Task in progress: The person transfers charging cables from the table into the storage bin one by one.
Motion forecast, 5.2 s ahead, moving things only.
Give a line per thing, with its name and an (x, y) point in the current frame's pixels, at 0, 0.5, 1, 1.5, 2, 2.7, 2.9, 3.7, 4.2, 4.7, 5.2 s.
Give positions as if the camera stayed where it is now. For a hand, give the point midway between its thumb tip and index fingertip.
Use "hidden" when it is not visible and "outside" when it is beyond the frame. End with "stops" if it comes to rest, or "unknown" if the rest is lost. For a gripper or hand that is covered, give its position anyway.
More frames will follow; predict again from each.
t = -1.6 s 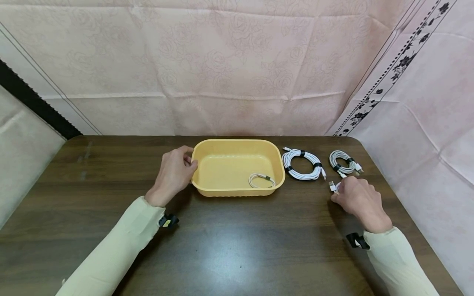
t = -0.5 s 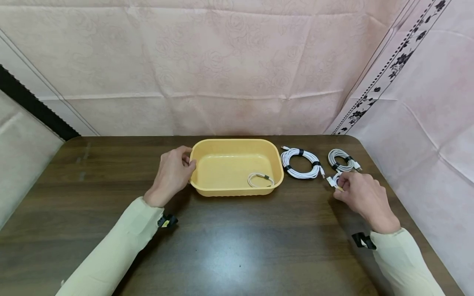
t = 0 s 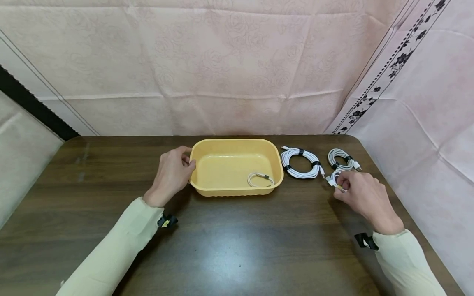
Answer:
small coiled white USB cable with yellow tie: (336, 179) (335, 176) (332, 174) (328, 172) (325, 170) (320, 167) (319, 166) (313, 165) (310, 164) (307, 163) (305, 161)
right hand: (336, 189) (335, 187) (332, 185) (328, 183) (325, 182) (322, 178) (321, 178) (317, 176) (314, 176) (310, 174) (308, 172)

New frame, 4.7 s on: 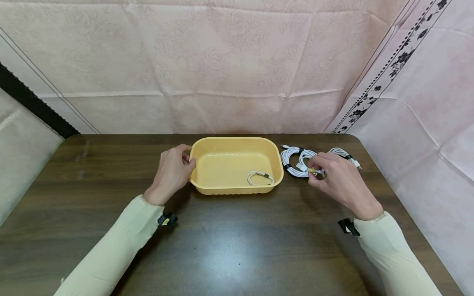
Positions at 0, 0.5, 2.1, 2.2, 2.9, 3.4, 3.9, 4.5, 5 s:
small coiled white USB cable with yellow tie: (307, 162) (305, 160) (298, 157) (297, 157) (293, 155) (290, 154) (287, 152) (283, 151) (281, 150)
right hand: (310, 173) (308, 171) (303, 168) (302, 168) (299, 166) (294, 165) (290, 164) (286, 162) (284, 162)

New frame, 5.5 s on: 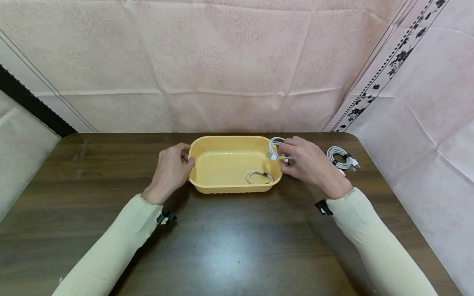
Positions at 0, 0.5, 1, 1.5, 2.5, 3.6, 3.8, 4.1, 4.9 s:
small coiled white USB cable with yellow tie: (276, 149) (272, 150) (270, 149) (268, 149) (264, 150) (259, 151) stops
right hand: (279, 159) (276, 160) (275, 160) (272, 159) (268, 159) (262, 162) (262, 162) stops

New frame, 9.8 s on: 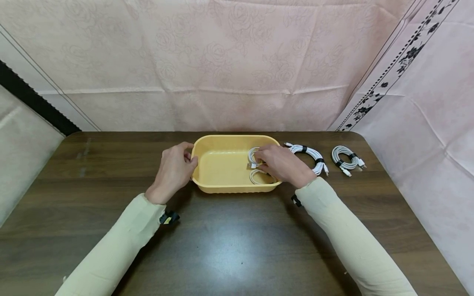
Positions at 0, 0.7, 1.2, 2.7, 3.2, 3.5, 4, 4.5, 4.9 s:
right hand: (259, 169) (260, 169) (261, 168) (261, 162) (264, 160) (264, 159) (268, 158) (271, 155) (274, 154)

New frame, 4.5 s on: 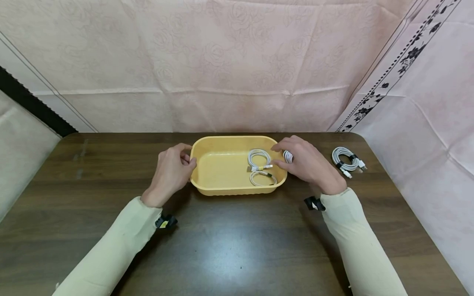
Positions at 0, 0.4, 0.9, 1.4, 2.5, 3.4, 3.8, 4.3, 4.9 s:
right hand: (270, 157) (274, 156) (278, 154) (280, 154) (286, 155) (288, 158) (289, 159) (289, 161) (289, 166)

